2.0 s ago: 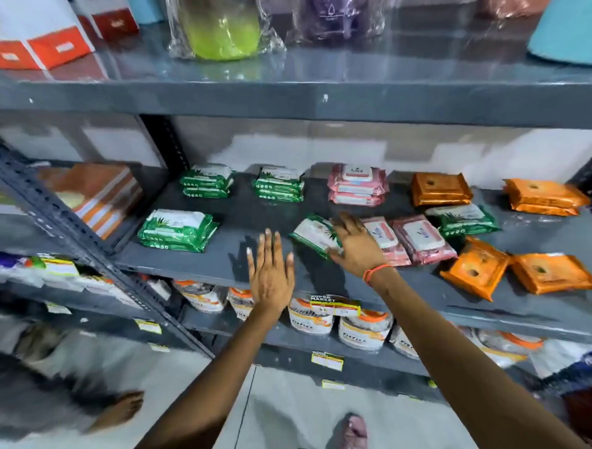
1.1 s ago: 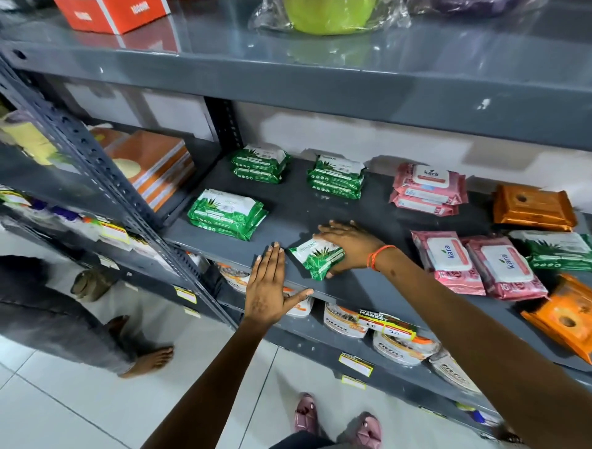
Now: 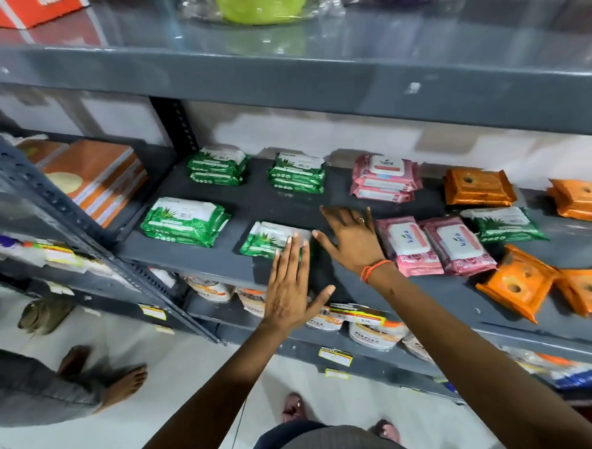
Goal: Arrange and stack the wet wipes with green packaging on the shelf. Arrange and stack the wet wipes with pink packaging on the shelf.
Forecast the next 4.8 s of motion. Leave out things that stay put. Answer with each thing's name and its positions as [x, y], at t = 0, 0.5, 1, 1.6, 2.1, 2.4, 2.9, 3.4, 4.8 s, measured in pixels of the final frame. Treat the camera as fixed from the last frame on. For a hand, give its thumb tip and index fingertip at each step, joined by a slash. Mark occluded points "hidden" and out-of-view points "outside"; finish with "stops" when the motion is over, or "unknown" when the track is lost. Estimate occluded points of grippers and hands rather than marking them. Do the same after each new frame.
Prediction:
green wet wipes pack: [502, 224] [494, 225] [487, 222] [487, 201] [332, 227] [280, 236] [273, 237] [276, 235] [280, 237]
pink wet wipes pack: [409, 245] [409, 245] [409, 245] [409, 245] [409, 245] [409, 245] [409, 245] [409, 245] [383, 253]
left hand: [330, 281]/[303, 241] [431, 288]/[400, 243] [431, 287]/[396, 246] [423, 283]/[388, 242] [298, 267]/[264, 238] [259, 267]/[231, 245] [257, 268]/[231, 246] [249, 218]/[251, 225] [359, 294]/[336, 265]
right hand: [318, 231]/[323, 205] [493, 240]/[506, 208] [504, 245]/[497, 208] [492, 219]/[514, 181] [325, 255]/[338, 214] [274, 255]/[287, 221] [261, 247]/[260, 217] [289, 218]/[305, 199] [395, 268]/[377, 242]

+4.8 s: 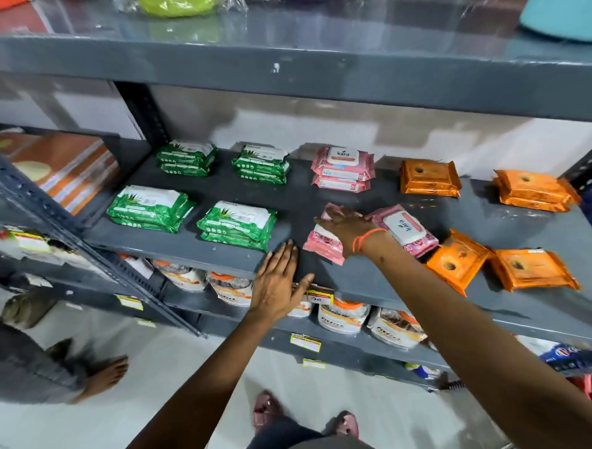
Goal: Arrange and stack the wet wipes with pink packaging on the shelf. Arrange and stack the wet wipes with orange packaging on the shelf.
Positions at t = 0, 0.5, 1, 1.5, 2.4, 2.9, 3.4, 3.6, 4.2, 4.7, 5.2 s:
pink wet wipes pack: [332, 235] [320, 235] [328, 244] [330, 247] [330, 247] [330, 247] [330, 247] [330, 247] [330, 249] [335, 249] [339, 251]
pink wet wipes pack: [403, 231] [403, 231] [403, 231] [395, 205] [334, 220] [333, 226] [330, 228] [329, 229] [333, 228] [337, 227] [339, 228]
left hand: [309, 273]/[292, 249] [314, 275]/[289, 245] [312, 275]/[289, 247] [312, 274]/[289, 248] [313, 274]/[289, 250] [313, 277]/[289, 247] [307, 261]/[289, 240] [305, 248]/[299, 243] [309, 221]/[316, 232] [322, 221]/[298, 213] [421, 287]/[408, 260]
right hand: [342, 248]/[328, 226] [306, 256]/[314, 222] [318, 232]/[337, 214] [400, 237]/[408, 240] [335, 247]/[332, 236] [333, 246]/[334, 222] [349, 221]/[348, 207] [361, 245]/[362, 236] [357, 218]/[371, 216] [379, 221]/[389, 216] [439, 270]/[452, 252]

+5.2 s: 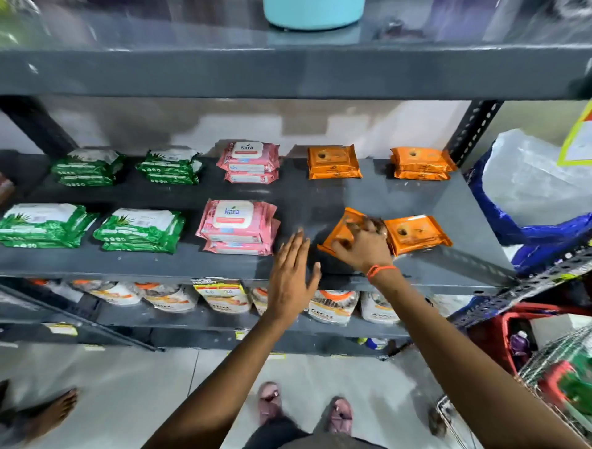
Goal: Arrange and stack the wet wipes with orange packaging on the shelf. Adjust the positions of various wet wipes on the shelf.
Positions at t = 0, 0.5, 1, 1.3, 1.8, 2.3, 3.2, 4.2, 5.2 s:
orange wet wipes pack: [416, 233] [416, 233] [416, 233] [408, 235] [353, 232] [350, 230] [346, 231] [346, 228] [352, 228]
left hand: [316, 264]/[305, 241] [321, 274]/[297, 251] [332, 276]/[301, 245] [332, 275]/[301, 247] [331, 274]/[300, 249] [330, 275]/[300, 247] [331, 276]/[301, 247] [321, 226]/[314, 214] [228, 194]/[214, 180]
right hand: [335, 247]/[350, 228] [326, 251]/[332, 224] [343, 248]/[336, 215] [401, 252]/[391, 213] [355, 231]/[335, 211] [316, 227]/[338, 215] [355, 235]/[350, 224] [372, 230]/[370, 220] [282, 211]/[290, 198]

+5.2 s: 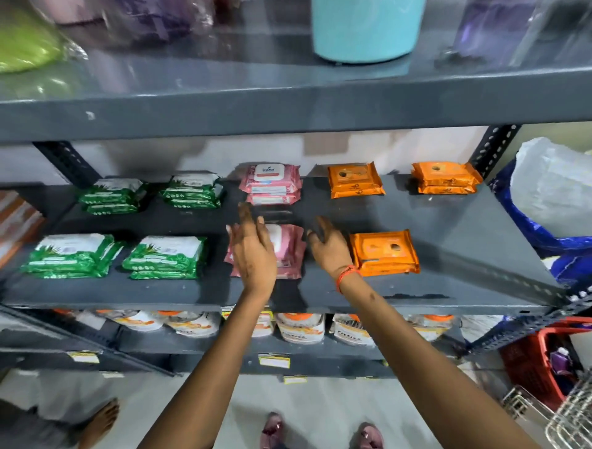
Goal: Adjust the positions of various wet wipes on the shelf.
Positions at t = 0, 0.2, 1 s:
left hand: [258, 220]/[243, 206] [233, 229]/[231, 229] [227, 227]/[229, 227]
right hand: [311, 233]/[316, 219] [287, 233]/[292, 234] [276, 213]/[293, 206]

